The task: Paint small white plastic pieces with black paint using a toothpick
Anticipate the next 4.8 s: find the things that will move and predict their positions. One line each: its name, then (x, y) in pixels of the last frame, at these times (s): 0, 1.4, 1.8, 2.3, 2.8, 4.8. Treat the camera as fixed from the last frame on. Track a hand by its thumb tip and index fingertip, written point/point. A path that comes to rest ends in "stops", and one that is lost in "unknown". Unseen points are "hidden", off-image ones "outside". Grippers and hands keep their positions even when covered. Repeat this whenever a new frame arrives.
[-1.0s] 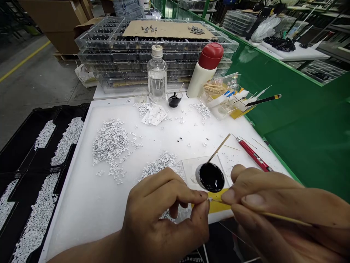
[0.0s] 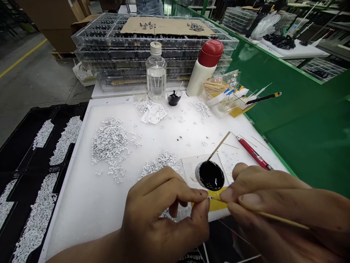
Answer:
thin wooden painting pick: (260, 213) (277, 205) (253, 188) (252, 188) (268, 217) (260, 194)
right hand: (226, 204)/(245, 205) (230, 204)/(251, 195) (214, 225)/(247, 203) (228, 180)/(236, 181) (219, 240)/(256, 214) (226, 191)/(230, 184)

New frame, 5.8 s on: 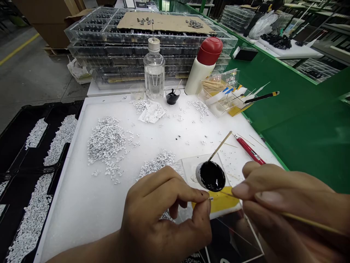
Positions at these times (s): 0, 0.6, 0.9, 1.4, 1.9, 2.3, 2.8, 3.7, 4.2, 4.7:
thin wooden painting pick: (282, 213) (268, 226) (277, 230) (272, 227) (270, 226) (271, 226) (271, 227) (270, 226) (276, 228) hidden
right hand: (232, 210)/(251, 198) (221, 227)/(235, 213) (234, 215)/(240, 213) (229, 219)/(248, 212) (222, 225)/(232, 210) (222, 225)/(233, 211) (225, 220)/(236, 212) (220, 227)/(229, 209) unknown

